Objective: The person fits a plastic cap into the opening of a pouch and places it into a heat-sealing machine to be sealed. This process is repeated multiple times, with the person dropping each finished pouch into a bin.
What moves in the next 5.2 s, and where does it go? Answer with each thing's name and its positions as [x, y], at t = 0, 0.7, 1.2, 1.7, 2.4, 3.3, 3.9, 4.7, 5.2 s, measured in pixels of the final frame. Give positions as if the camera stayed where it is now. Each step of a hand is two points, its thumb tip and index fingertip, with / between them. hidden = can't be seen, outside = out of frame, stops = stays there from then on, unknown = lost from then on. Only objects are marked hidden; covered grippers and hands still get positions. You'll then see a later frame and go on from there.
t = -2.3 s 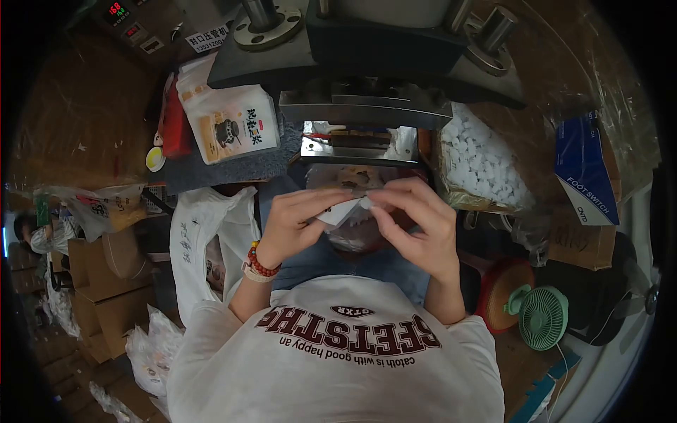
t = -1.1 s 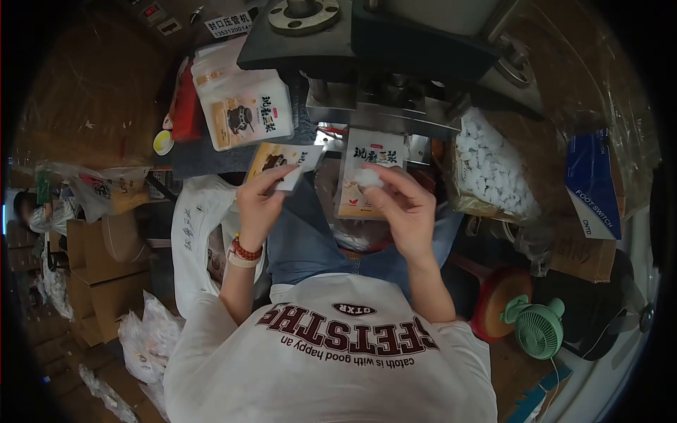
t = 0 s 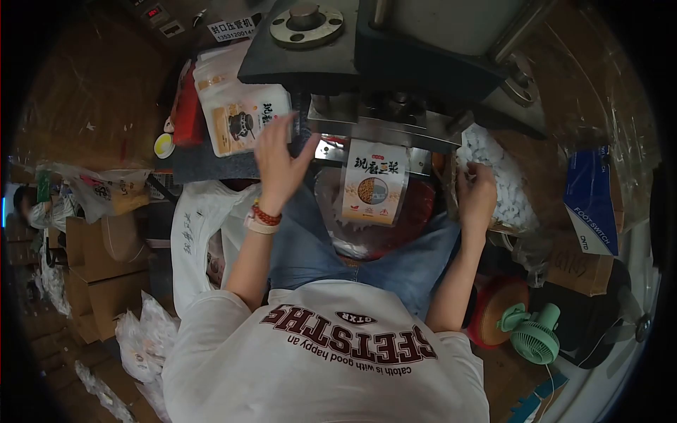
printed soy milk pouch: [245, 121] [314, 197] [371, 191] [374, 181] hidden hidden hidden hidden hidden
printed soy milk pouch: hidden [251, 124] [251, 124] [270, 145] [356, 199] [374, 177] hidden hidden hidden
printed soy milk pouch: hidden hidden hidden hidden [252, 127] [270, 159] [347, 204] [374, 181] [374, 181]
printed soy milk pouch: hidden hidden hidden hidden hidden [251, 121] [251, 121] [253, 126] [306, 186]
white plastic spout cap: [469, 172] [362, 200] [378, 142] hidden hidden hidden hidden hidden hidden
white plastic spout cap: hidden hidden hidden [468, 166] [377, 182] hidden hidden hidden hidden
white plastic spout cap: hidden hidden hidden hidden hidden [421, 182] [363, 197] [371, 172] [377, 153]
left hand: [316, 140]/[291, 113] [310, 213]/[329, 194] [371, 161]/[377, 165] [283, 180]/[285, 146] [352, 211]/[356, 203] [276, 187]/[283, 160] [342, 213]/[347, 202] [287, 166]/[268, 126] [302, 203]/[321, 185]
right hand: [463, 172]/[470, 166] [378, 214]/[363, 196] [465, 169]/[469, 158] [474, 168]/[477, 160] [382, 202]/[385, 179] [422, 192]/[423, 177] [380, 205]/[371, 182] [467, 185]/[474, 175] [378, 218]/[377, 201]

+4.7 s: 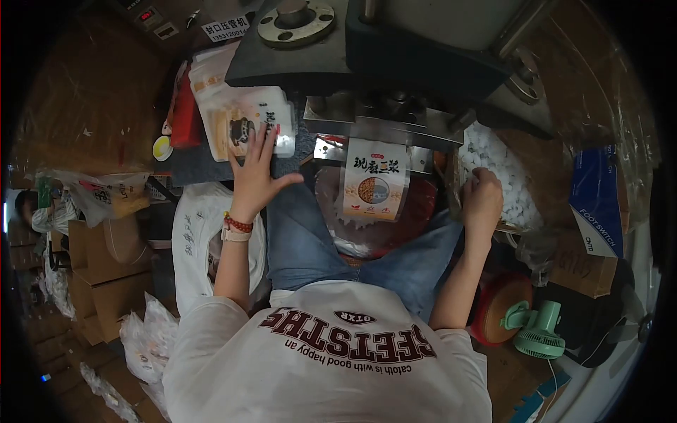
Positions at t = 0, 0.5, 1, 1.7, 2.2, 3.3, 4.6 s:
printed soy milk pouch: [250, 127] [303, 189] [356, 193] [366, 193] [373, 188] hidden hidden
printed soy milk pouch: hidden [248, 125] [248, 125] [248, 125] [248, 125] [364, 216] hidden
printed soy milk pouch: hidden hidden hidden hidden hidden [246, 128] [336, 216]
white plastic spout cap: [370, 173] [376, 153] hidden hidden hidden hidden hidden
white plastic spout cap: hidden [365, 206] [402, 202] [389, 198] hidden hidden hidden
left hand: [286, 166]/[265, 126] [301, 205]/[319, 186] [336, 204]/[349, 187] [347, 210]/[365, 196] [369, 154]/[375, 162] [363, 208]/[368, 201] [324, 225]/[345, 211]
right hand: [470, 184]/[477, 173] [378, 221]/[376, 203] [413, 213]/[409, 195] [397, 211]/[398, 187] [466, 173]/[473, 163] [387, 194]/[395, 171] [373, 239]/[373, 214]

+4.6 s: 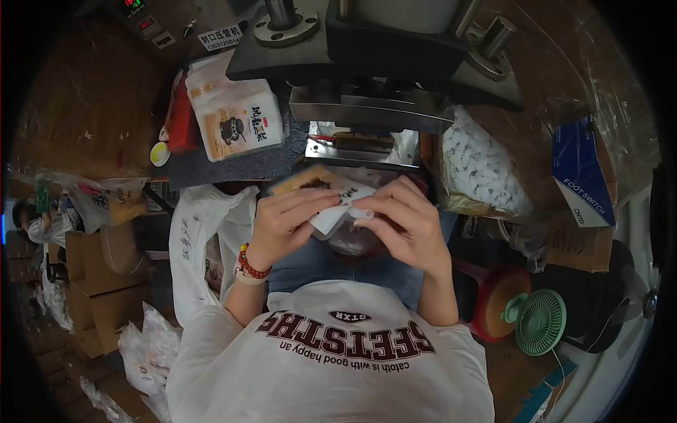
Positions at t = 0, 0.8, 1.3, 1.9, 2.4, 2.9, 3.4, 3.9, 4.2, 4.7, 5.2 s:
printed soy milk pouch: [326, 197] [360, 160] [360, 160] hidden hidden hidden hidden hidden hidden hidden hidden
printed soy milk pouch: [240, 126] [240, 126] [295, 181] [338, 188] [362, 177] [361, 166] [361, 166] hidden hidden hidden hidden
printed soy milk pouch: hidden hidden [240, 125] [240, 125] [240, 125] [241, 128] [299, 186] [361, 180] [360, 167] [360, 167] hidden
printed soy milk pouch: hidden hidden hidden hidden hidden hidden [240, 126] [240, 126] [240, 126] [280, 175] [361, 200]
white plastic spout cap: [361, 213] [363, 164] [364, 136] hidden hidden hidden hidden hidden hidden hidden hidden
white plastic spout cap: hidden hidden [334, 186] [368, 196] [364, 138] [365, 138] [366, 138] hidden hidden hidden hidden
white plastic spout cap: hidden hidden hidden hidden hidden hidden [339, 194] [365, 138] hidden hidden hidden
white plastic spout cap: hidden hidden hidden hidden hidden hidden hidden hidden hidden [348, 183] [372, 152]
left hand: [317, 215]/[336, 199] [297, 141]/[274, 115] [288, 202]/[303, 180] [323, 209]/[338, 191] [359, 162]/[364, 166] [283, 169]/[268, 131] [303, 202]/[319, 183] [358, 151]/[364, 156] [329, 145]/[315, 135] [280, 194]/[293, 172] [365, 184]/[367, 187]
right hand: [364, 223]/[362, 198] [461, 159]/[462, 150] [339, 200]/[336, 183] [372, 212]/[368, 192] [460, 160]/[471, 143] [461, 165]/[466, 146] [349, 210]/[348, 191] [459, 155]/[468, 144] [454, 166]/[458, 154] [359, 199]/[355, 177] [428, 168]/[443, 145]

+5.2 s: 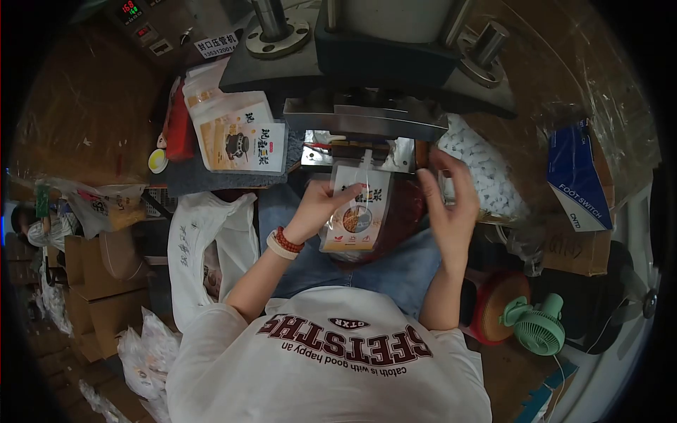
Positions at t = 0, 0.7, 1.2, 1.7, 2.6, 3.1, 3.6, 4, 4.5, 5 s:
printed soy milk pouch: [357, 208] [358, 187] hidden hidden hidden hidden hidden hidden hidden hidden
printed soy milk pouch: [246, 146] [255, 174] [330, 215] [358, 187] [358, 166] hidden hidden hidden hidden hidden
printed soy milk pouch: hidden [236, 132] [236, 132] [236, 132] [290, 190] [355, 205] [356, 187] [356, 187] hidden hidden
printed soy milk pouch: hidden hidden hidden hidden [236, 135] [236, 135] [236, 135] [276, 183] [350, 208] [363, 223]
white plastic spout cap: hidden [446, 158] [347, 216] [362, 142] [360, 146] hidden hidden hidden hidden hidden
white plastic spout cap: hidden hidden hidden hidden [334, 193] [362, 155] hidden hidden hidden hidden
white plastic spout cap: hidden hidden hidden hidden hidden hidden [447, 162] [389, 192] [380, 198] [376, 182]
left hand: [360, 192]/[362, 194] [254, 196]/[266, 168] [310, 221]/[326, 204] [358, 164]/[364, 168] [290, 208]/[306, 190] [355, 184]/[358, 190] [294, 153]/[261, 117] [272, 202]/[283, 179] [343, 218]/[357, 200] [365, 209]/[368, 206]
right hand: [422, 176]/[437, 153] [448, 167]/[450, 158] [361, 219]/[360, 199] [456, 177]/[465, 167] [342, 207]/[342, 184] [419, 179]/[428, 156] [444, 169]/[450, 158] [385, 202]/[387, 181] [382, 213]/[377, 191] [387, 198]/[392, 170]

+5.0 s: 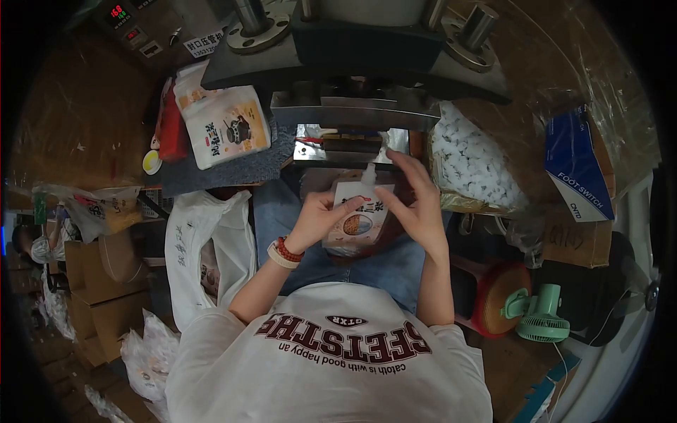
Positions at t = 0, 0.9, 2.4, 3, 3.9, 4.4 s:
printed soy milk pouch: [357, 217] [350, 180] [350, 180] hidden hidden hidden
stack of printed pouches: [228, 129] [217, 129] [184, 129] [216, 116] [223, 132] [223, 132]
printed soy milk pouch: hidden hidden [141, 144] [158, 137] [232, 178] [186, 211]
left hand: [359, 202]/[362, 199] [269, 113]/[245, 104] [159, 146]/[147, 111] [198, 103]/[179, 83] [257, 194]/[250, 171] [250, 191]/[251, 177]
right hand: [380, 191]/[384, 162] [457, 212]/[452, 204] [340, 250]/[335, 240] [242, 150]/[243, 128] [457, 183]/[462, 171] [449, 153]/[453, 141]

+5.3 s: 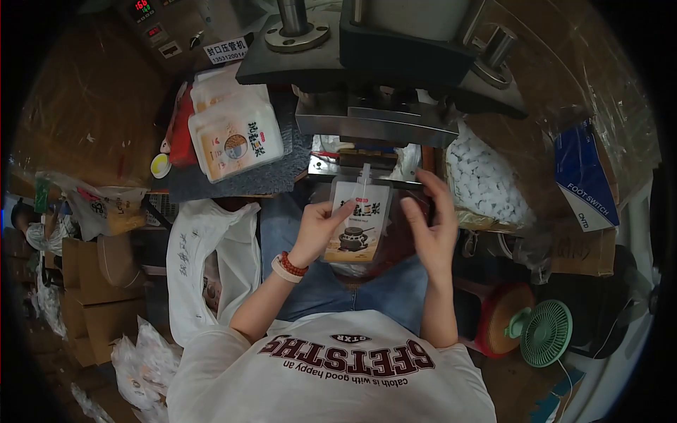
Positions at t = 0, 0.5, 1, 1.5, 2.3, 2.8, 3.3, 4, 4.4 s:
printed soy milk pouch: [357, 222] [371, 189] [339, 196] hidden hidden hidden hidden hidden hidden
printed soy milk pouch: [239, 144] [239, 144] [239, 144] [222, 155] [278, 213] [354, 227] [365, 199] [361, 180] hidden
printed soy milk pouch: hidden hidden hidden hidden [240, 153] [240, 153] [240, 153] [285, 199] [360, 226]
white plastic spout cap: hidden hidden hidden hidden [417, 237] [370, 208] hidden hidden hidden
white plastic spout cap: hidden hidden hidden hidden hidden hidden hidden [337, 213] [371, 175]
left hand: [351, 203]/[356, 211] [360, 170]/[367, 177] [279, 110]/[251, 89] [273, 155]/[243, 129] [291, 223]/[295, 208] [345, 241]/[353, 230] [363, 174]/[369, 178] [288, 225]/[307, 203] [361, 203]/[367, 206]
right hand: [406, 201]/[419, 175] [378, 264]/[386, 224] [410, 357]/[390, 339] [468, 169]/[468, 158] [413, 236]/[414, 222] [374, 233]/[383, 206] [452, 174]/[455, 162] [347, 226]/[346, 207] [419, 189]/[430, 167]

